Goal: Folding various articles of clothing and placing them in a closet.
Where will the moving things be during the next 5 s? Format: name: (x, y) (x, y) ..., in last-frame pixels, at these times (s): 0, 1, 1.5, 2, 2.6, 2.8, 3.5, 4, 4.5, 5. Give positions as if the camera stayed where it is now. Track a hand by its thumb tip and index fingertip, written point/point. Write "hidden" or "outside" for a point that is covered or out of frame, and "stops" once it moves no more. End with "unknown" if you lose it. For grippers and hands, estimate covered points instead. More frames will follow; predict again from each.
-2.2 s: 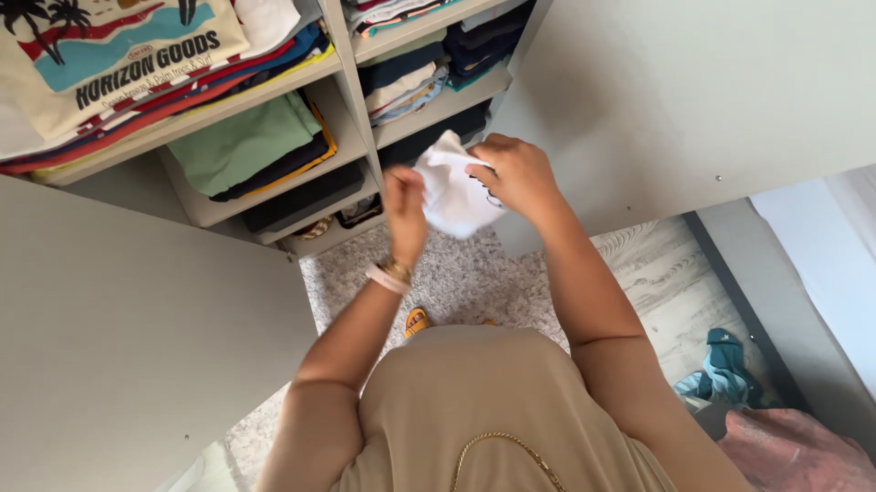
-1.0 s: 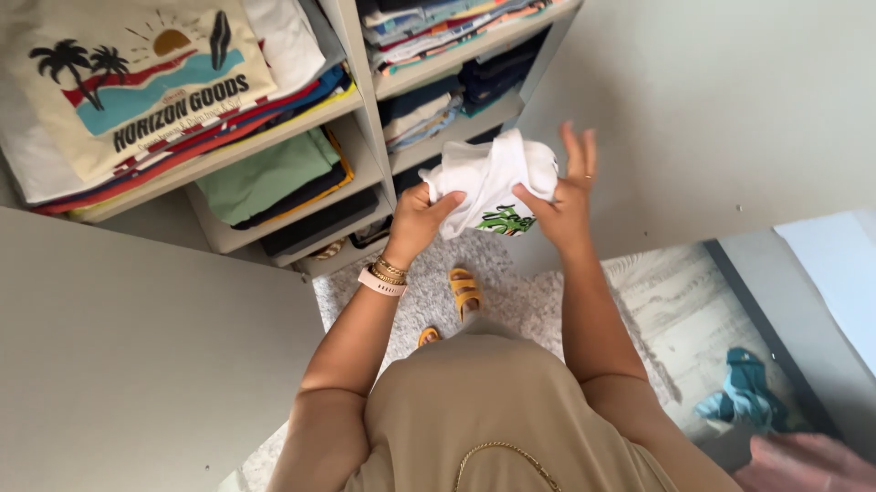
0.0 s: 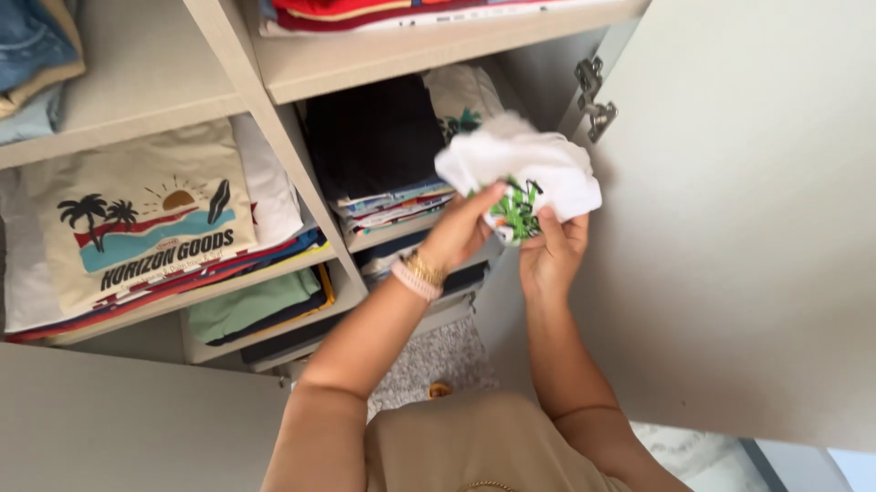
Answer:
white shirt with green print: (523, 175) (495, 106) (486, 119) hidden hidden hidden hidden hidden hidden hidden
left hand: (499, 183)/(510, 168) (469, 114)/(451, 77) (563, 357)/(585, 323) outside outside outside outside outside outside unknown
right hand: (543, 206)/(564, 182) (490, 144)/(493, 138) (603, 363)/(605, 349) outside outside outside outside outside outside unknown

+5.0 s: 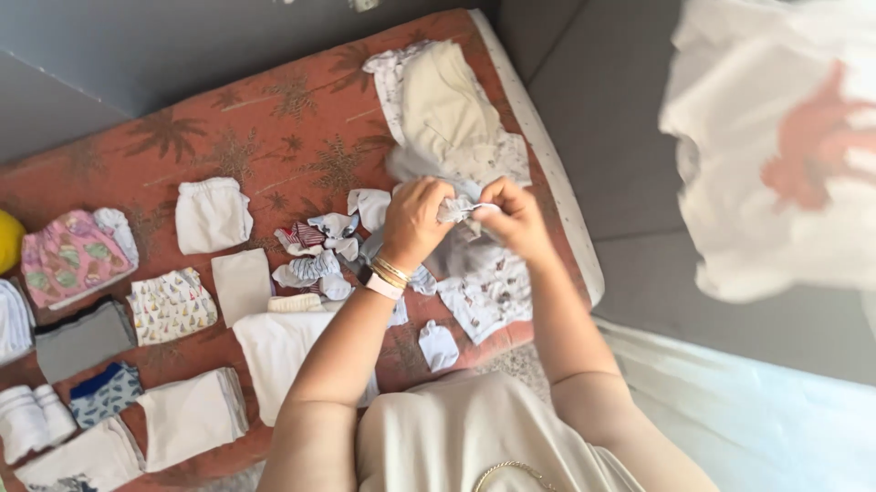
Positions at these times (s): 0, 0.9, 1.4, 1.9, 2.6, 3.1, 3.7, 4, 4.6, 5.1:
grey patterned pants: (463, 205) outside (491, 489) outside outside outside outside outside outside outside
left hand: (455, 211)/(448, 191) outside outside outside outside outside outside outside outside outside
right hand: (478, 211)/(489, 208) outside outside outside outside outside outside outside outside outside

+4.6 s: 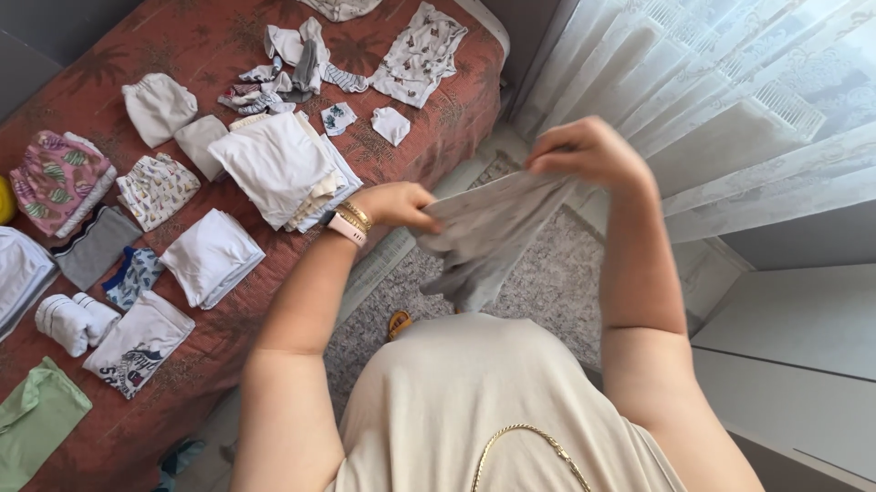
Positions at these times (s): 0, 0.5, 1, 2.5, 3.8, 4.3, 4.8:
grey patterned pants: (490, 230) (489, 194) (474, 174) (472, 210) (474, 158) (490, 177) (505, 219)
left hand: (435, 230)/(441, 224) (399, 194)/(397, 188) (400, 171)/(389, 167) (437, 158)/(428, 164) (432, 130)/(432, 130) (416, 183)/(432, 185) (440, 169)/(461, 173)
right hand: (536, 171)/(530, 162) (569, 174)/(565, 162) (605, 120)/(598, 124) (530, 159)/(527, 160) (509, 159)/(511, 132) (528, 185)/(522, 154) (563, 133)/(523, 159)

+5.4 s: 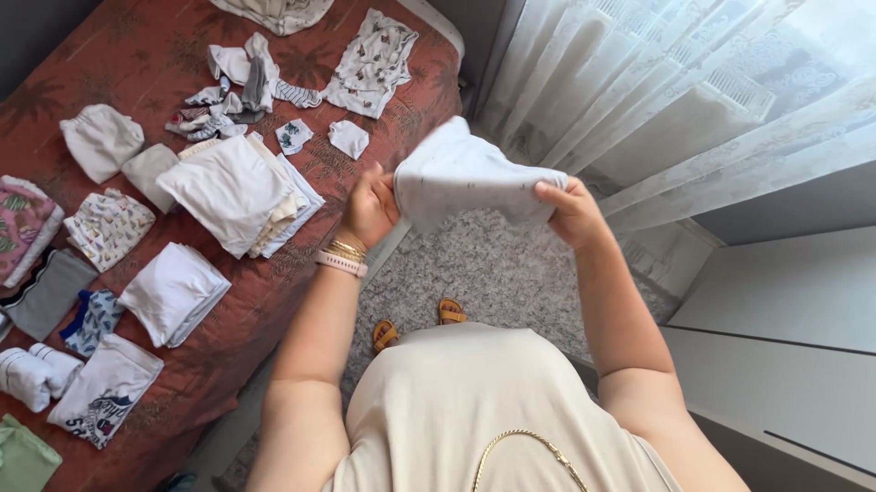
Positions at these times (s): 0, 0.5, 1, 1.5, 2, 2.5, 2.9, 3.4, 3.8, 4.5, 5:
grey patterned pants: (468, 180) (498, 172) (484, 208) (555, 351) outside outside outside outside outside outside outside
left hand: (403, 172)/(427, 178) (446, 158)/(444, 122) (453, 151)/(448, 148) (568, 300)/(582, 322) outside outside outside outside outside outside outside/(680, 491)
right hand: (539, 187)/(526, 181) (550, 167)/(558, 131) (508, 254)/(512, 245) (521, 406)/(506, 388) outside outside outside outside outside outside outside

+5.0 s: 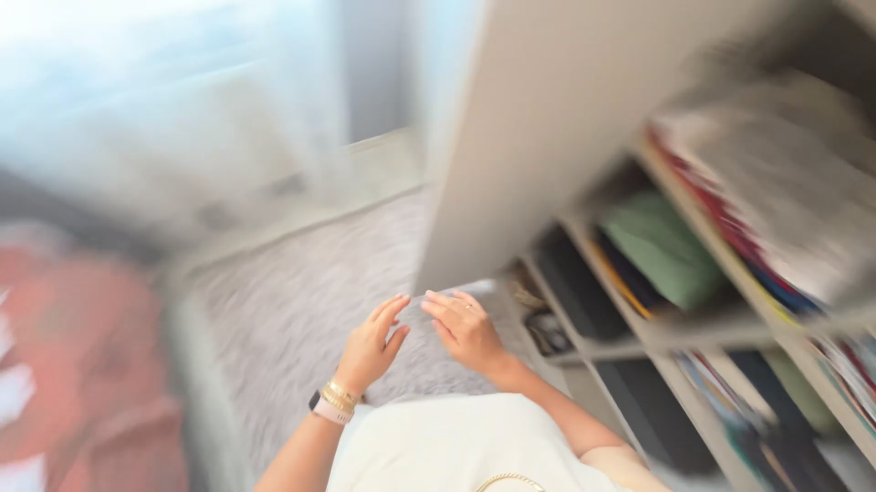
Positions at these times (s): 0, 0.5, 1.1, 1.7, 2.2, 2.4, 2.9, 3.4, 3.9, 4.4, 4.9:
left hand: (407, 329)/(406, 299) (80, 445)/(41, 422) outside outside outside outside outside outside outside (0, 387)/outside (104, 428)/outside
right hand: (435, 320)/(426, 303) (134, 395)/(111, 398) outside outside outside outside outside outside outside (45, 342)/(52, 344) (16, 480)/outside

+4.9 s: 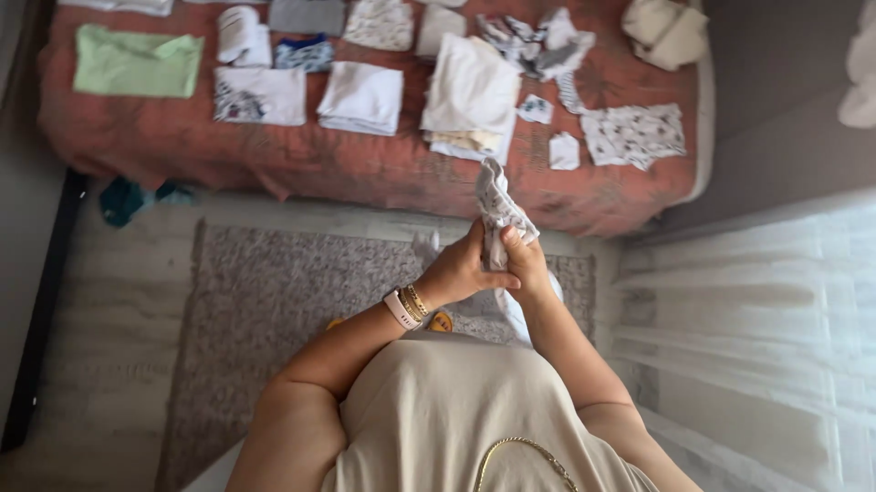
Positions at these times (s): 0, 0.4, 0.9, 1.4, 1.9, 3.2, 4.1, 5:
white floral pants: (500, 225) (353, 223) (196, 213) (156, 223) (145, 207) (246, 236) (273, 198) (204, 201)
left hand: (515, 287)/(497, 216) (404, 279)/(381, 207) (263, 260)/(230, 204) (100, 183)/(91, 186) outside (163, 195)/(169, 194) (187, 190)/(163, 172) (46, 158)/(12, 142)
right hand: (509, 228)/(497, 204) (403, 224)/(388, 210) (264, 237)/(263, 217) (291, 155)/(279, 137) (324, 123)/(303, 108) (371, 165)/(371, 166) (383, 199)/(359, 205) (376, 170)/(376, 153)

